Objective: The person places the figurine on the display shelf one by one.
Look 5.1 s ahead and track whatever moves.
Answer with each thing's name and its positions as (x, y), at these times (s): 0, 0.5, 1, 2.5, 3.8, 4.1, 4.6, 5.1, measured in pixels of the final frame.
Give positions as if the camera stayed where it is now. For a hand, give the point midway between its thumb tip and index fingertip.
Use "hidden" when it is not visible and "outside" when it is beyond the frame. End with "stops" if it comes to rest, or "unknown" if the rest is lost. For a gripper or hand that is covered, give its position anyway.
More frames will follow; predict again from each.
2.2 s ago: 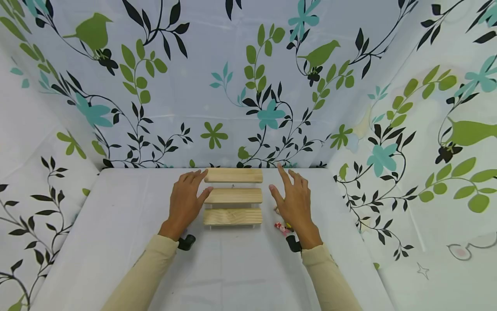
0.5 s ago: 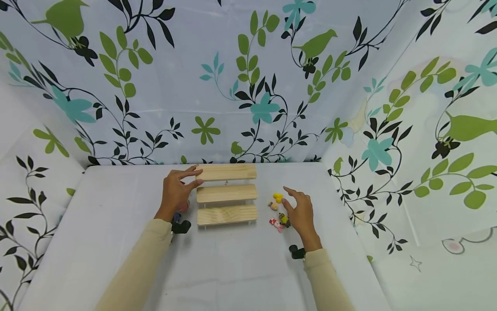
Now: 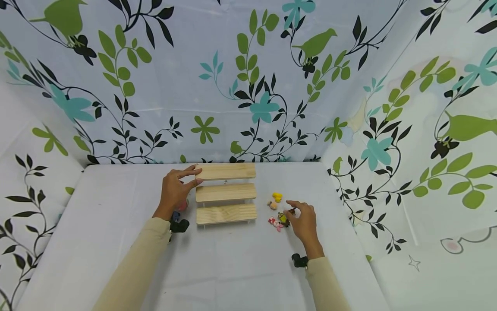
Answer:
brown bear figurine: (292, 212) (292, 212) (294, 211) (283, 185) (249, 169) (247, 168) stops
right hand: (281, 206) (285, 208) (285, 208) (276, 183) (245, 161) (242, 161) stops

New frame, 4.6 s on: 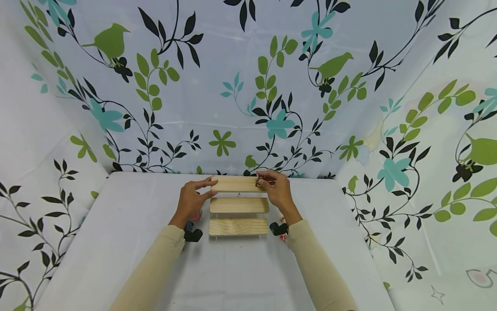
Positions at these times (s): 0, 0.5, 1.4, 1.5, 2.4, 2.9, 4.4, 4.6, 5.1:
green and yellow figurine: (295, 235) (295, 235) (295, 235) (295, 235) (295, 235) (295, 235) (289, 216) (287, 211) (276, 198)
right hand: (253, 176) (254, 176) (280, 177) (284, 181) (294, 215) (292, 226) (285, 214) (282, 208) (272, 196)

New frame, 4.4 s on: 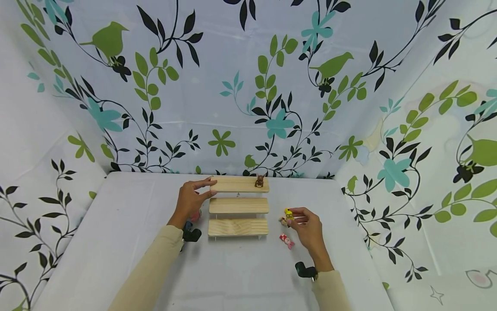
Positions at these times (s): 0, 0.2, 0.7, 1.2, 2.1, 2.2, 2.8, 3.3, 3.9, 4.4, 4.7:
green and yellow figurine: (288, 216) (286, 211) (276, 198) (263, 186) (243, 179) stops
right hand: (284, 215) (281, 209) (271, 196) (257, 185) (238, 176) stops

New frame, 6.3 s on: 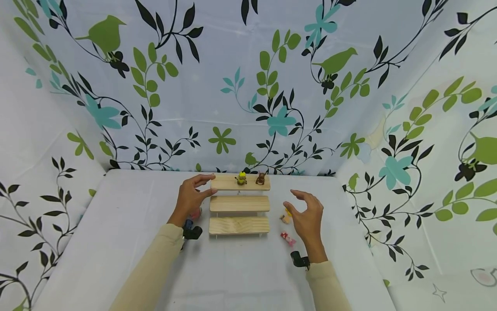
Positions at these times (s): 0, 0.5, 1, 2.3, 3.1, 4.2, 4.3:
pink and red rabbit figurine: (287, 238) (287, 238) (287, 238) (287, 230) (285, 219) (265, 204) (262, 203)
right hand: (283, 196) (286, 216) (284, 230) (280, 227) (277, 216) (259, 200) (258, 201)

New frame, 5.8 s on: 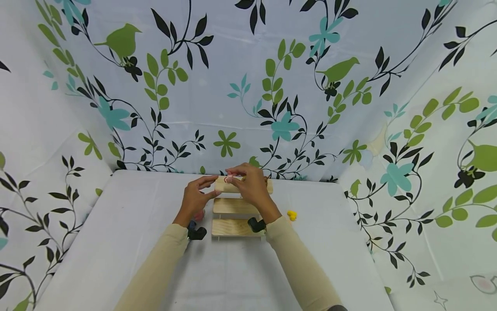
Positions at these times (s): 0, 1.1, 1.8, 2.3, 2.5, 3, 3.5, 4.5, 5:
right hand: (222, 175) (216, 177) (221, 170) (242, 167) (251, 168) (279, 176) (290, 188) (286, 210) (287, 212)

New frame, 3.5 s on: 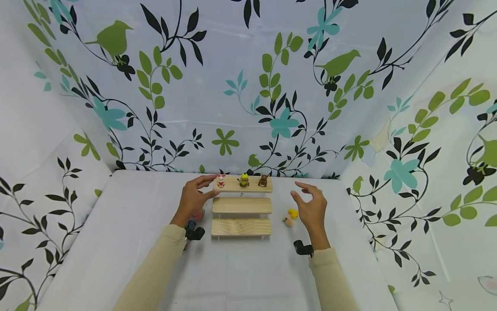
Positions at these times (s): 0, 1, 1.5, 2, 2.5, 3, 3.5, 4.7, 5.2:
yellow duck figurine: (293, 213) (292, 212) (293, 212) (291, 204) (281, 197) (272, 198) (266, 202) (263, 205) (263, 205)
right hand: (290, 186) (287, 208) (288, 211) (288, 201) (281, 193) (272, 194) (267, 198) (265, 201) (277, 199)

